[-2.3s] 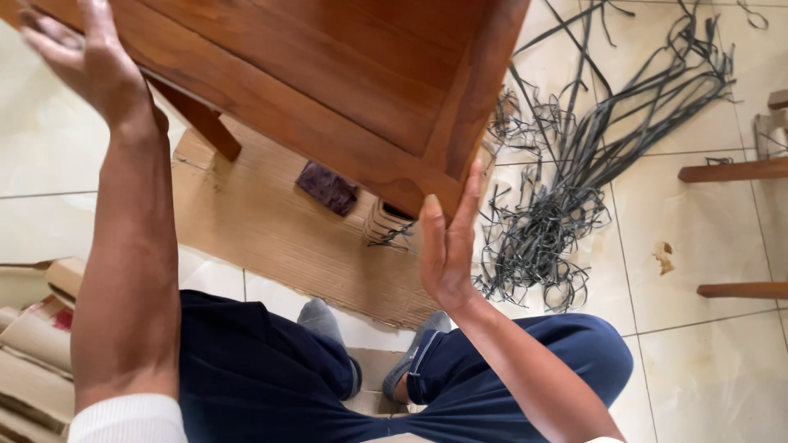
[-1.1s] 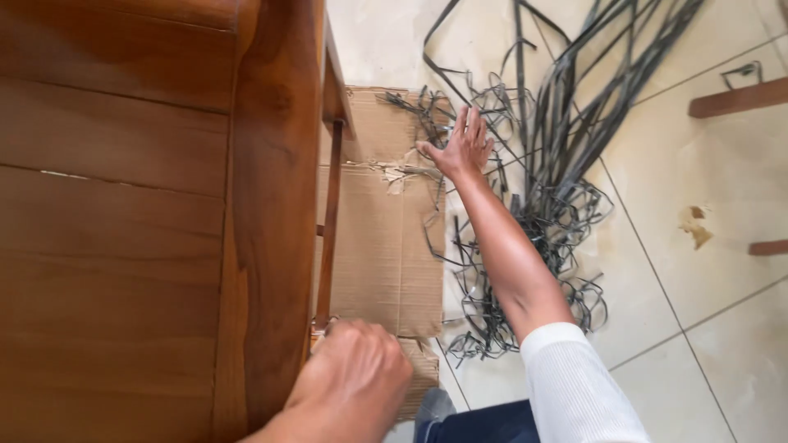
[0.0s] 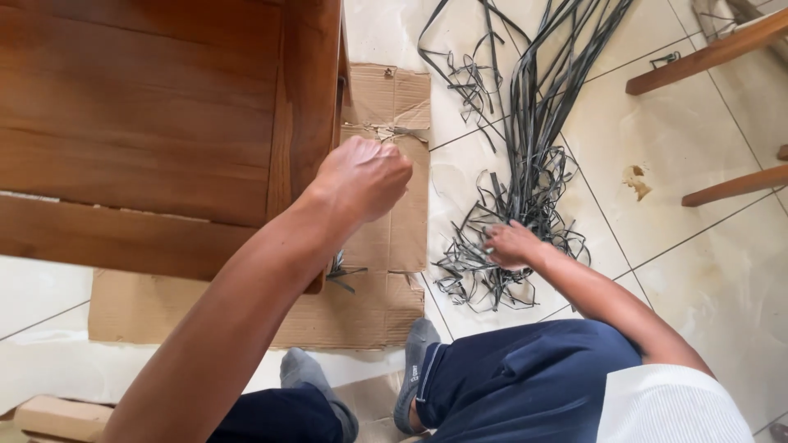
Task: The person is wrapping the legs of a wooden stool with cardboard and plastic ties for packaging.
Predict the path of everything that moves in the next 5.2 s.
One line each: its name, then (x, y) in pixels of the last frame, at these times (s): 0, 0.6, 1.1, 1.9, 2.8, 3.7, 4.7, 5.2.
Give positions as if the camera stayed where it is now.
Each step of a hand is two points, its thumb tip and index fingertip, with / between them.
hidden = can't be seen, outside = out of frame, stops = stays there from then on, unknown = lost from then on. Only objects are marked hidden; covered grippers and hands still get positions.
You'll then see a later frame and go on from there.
wooden stool: (160, 111) (160, 111) (139, 128) (111, 102) (201, 24) (231, 24) (282, 30) (300, 43)
flat cardboard sheet: (320, 246) (320, 246) (320, 246) (320, 246) (255, 234) (255, 236) (265, 226) (258, 220)
dark purple cloth: (70, 401) (70, 401) (70, 401) (70, 401) (196, 252) (222, 238) (267, 217) hidden
small tangle of plastic ties: (480, 252) (431, 252) stops
left hand: (397, 183)/(377, 188) (352, 215)/(350, 200) (10, 186)/outside outside (30, 166)/outside (103, 214)/(70, 201) (226, 245)/(181, 212) (318, 278)/(267, 233)
right hand: (486, 261)/(482, 249) (387, 224)/(382, 199) (294, 286)/(338, 207) (275, 284)/(316, 197) (433, 60)/(432, 35) (448, 53)/(451, 45) (410, 57)/(457, 19) (454, 48)/(484, 14)

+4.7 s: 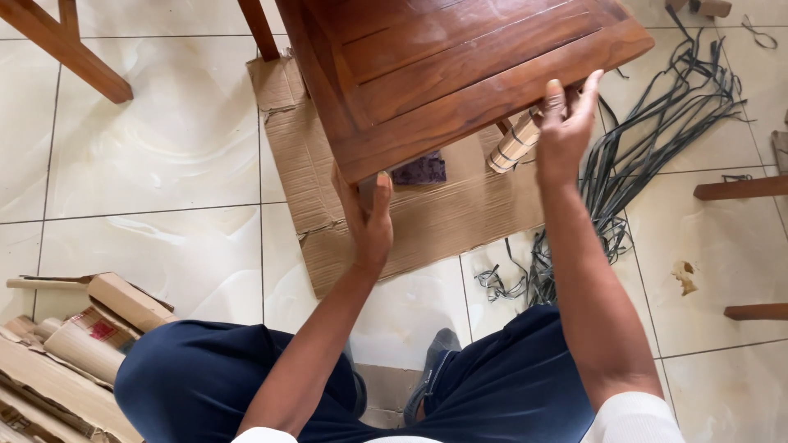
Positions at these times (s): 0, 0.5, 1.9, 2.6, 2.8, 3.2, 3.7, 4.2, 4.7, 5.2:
wooden stool: (449, 49) (458, 62) (430, 59) stops
flat cardboard sheet: (394, 185) (386, 180) (382, 174) stops
folded cardboard sleeve: (130, 303) (130, 303) (130, 303) (130, 303) (90, 427) (106, 395) (253, 284) (302, 284) (380, 233) (394, 201)
narrow cardboard strip with green tip: (68, 282) (68, 282) (68, 282) (68, 282) (68, 282) (93, 319) (243, 205) (263, 201) (269, 179) (269, 179)
left hand: (384, 177)/(350, 147) (428, 236)/(406, 184) (388, 269)/(384, 270) (250, 339)/(231, 341) (239, 363)/(213, 388) (248, 339)/(236, 349) (349, 309)/(338, 289) (341, 274)/(343, 253) (396, 251)/(392, 204) (394, 231)/(378, 194)
right hand: (555, 88)/(594, 73) (593, 89)/(617, 74) (445, 267)/(446, 259) (343, 321)/(341, 311) (345, 327)/(341, 317) (335, 321)/(334, 312) (307, 271)/(315, 254) (349, 284)/(347, 259) (404, 264)/(408, 213) (402, 241)/(420, 202)

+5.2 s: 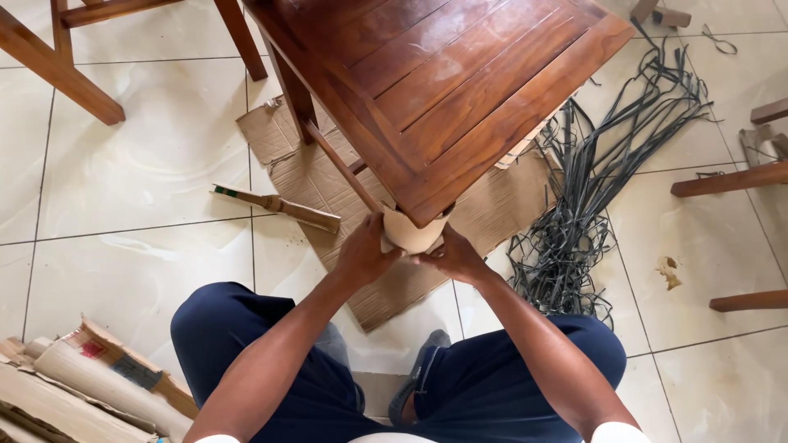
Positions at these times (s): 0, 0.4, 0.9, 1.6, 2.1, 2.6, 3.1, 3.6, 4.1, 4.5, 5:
folded cardboard sleeve: (412, 231) (405, 227) (404, 230) (403, 231) (402, 228) (407, 223) (408, 229) (395, 240) (395, 232) stops
small tangle of plastic ties: (478, 278) (478, 278) (478, 278) (478, 278) (478, 278) (478, 278) (478, 278) (478, 278) (461, 263) stops
black plastic tie: hidden hidden hidden hidden hidden hidden hidden (471, 277) (479, 271) (481, 272) (443, 271)
left hand: (403, 252)/(385, 216) (396, 248)/(383, 215) (400, 249)/(381, 213) (412, 252)/(389, 203) (421, 237)/(405, 202) (419, 227)/(402, 202) (417, 240)/(384, 204) (403, 279)/(385, 264) (419, 287)/(407, 271) (429, 285)/(422, 272) (439, 285)/(438, 286)
right hand: (412, 261)/(426, 220) (401, 244)/(420, 213) (403, 244)/(419, 223) (389, 236)/(425, 209) (389, 237)/(419, 206) (392, 233)/(418, 203) (456, 256)/(460, 251) (471, 291)/(468, 280) (477, 277)/(476, 269) (477, 267)/(478, 254) (458, 254)/(457, 242)

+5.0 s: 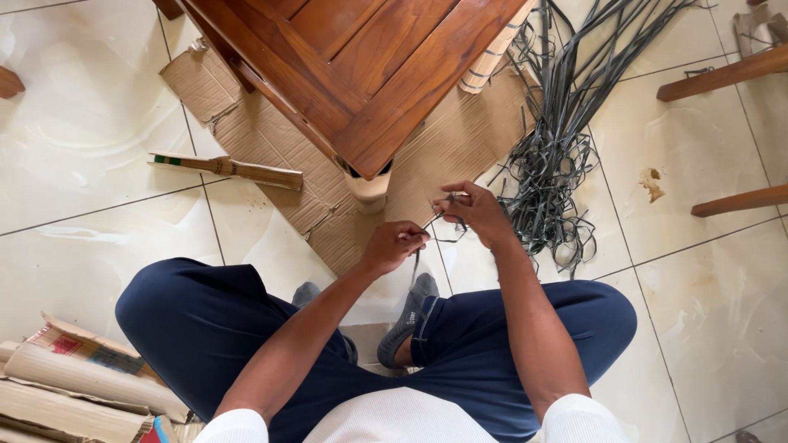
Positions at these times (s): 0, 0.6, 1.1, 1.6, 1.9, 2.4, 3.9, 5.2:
small tangle of plastic ties: (449, 215) (445, 238) stops
black plastic tie: (430, 223) (418, 213) (422, 213) (419, 191) (485, 159) (415, 177) (333, 199) (345, 155)
left hand: (426, 237)/(426, 239) (419, 225)/(419, 224) (399, 210)/(403, 211) (373, 198)/(376, 201) (384, 198)/(349, 177) (388, 195)/(350, 160) (357, 179)/(358, 176) (356, 148)/(362, 147)
right hand: (445, 203)/(443, 189) (426, 219)/(420, 219) (438, 214)/(444, 221) (467, 189)/(467, 194) (487, 164)/(493, 171) (410, 176)/(407, 170) (365, 182)/(373, 160) (421, 155)/(414, 149)

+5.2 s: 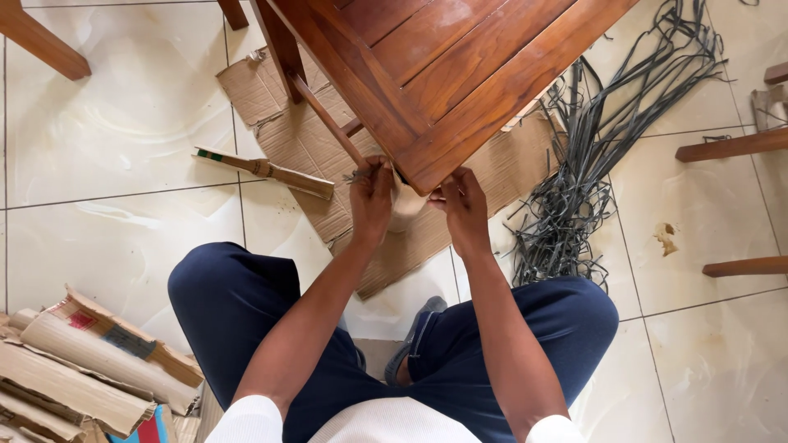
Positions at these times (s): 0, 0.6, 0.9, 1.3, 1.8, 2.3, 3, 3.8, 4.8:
black plastic tie: (376, 170) (380, 162) (382, 163) (382, 176) (394, 192) (406, 207) (406, 211) (409, 216) (413, 216)
left hand: (387, 164)/(393, 164) (388, 157)/(401, 162) (389, 160)/(397, 165) (388, 175)/(390, 173) (383, 196)/(385, 197) (400, 214)/(395, 214) (400, 219)/(401, 218) (408, 232)/(408, 228) (407, 228)/(407, 221)
right hand: (447, 178)/(441, 171) (443, 175)/(431, 176) (442, 171)/(436, 169) (451, 175)/(451, 164) (443, 205)/(439, 212) (432, 203)/(425, 205) (416, 216)/(413, 214) (413, 214)/(419, 218) (420, 217)/(420, 220)

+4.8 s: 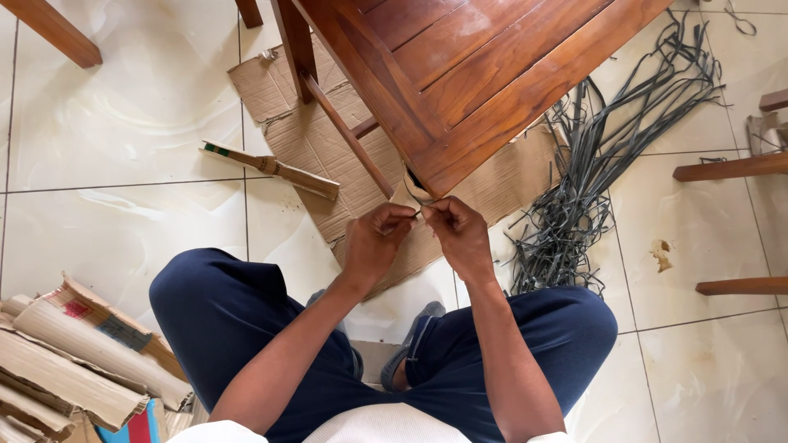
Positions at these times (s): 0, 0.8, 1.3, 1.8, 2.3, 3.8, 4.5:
right hand: (424, 211)/(425, 214) (427, 216)/(426, 209) (425, 212)/(429, 208) (427, 209)/(429, 201) (429, 217)/(425, 208) (438, 204)/(437, 218) (442, 208)/(434, 241)

